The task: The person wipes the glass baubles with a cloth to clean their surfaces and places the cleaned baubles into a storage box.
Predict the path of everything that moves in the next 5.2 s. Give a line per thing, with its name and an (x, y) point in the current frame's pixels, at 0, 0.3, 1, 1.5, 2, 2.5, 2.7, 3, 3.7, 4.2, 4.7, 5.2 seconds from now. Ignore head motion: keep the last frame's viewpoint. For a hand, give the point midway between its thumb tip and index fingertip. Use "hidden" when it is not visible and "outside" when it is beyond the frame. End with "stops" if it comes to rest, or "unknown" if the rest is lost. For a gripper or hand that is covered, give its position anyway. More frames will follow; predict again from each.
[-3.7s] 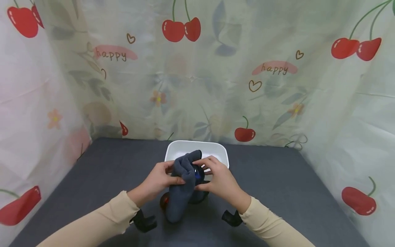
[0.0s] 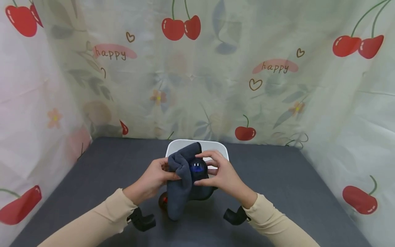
blue glass bauble: (198, 169) (198, 172) (197, 175) (198, 176) (198, 171) (200, 178) (199, 178) (198, 172) stops
right hand: (195, 168) (194, 171) (194, 174) (193, 174) (194, 170) (195, 177) (196, 178) (195, 173) stops

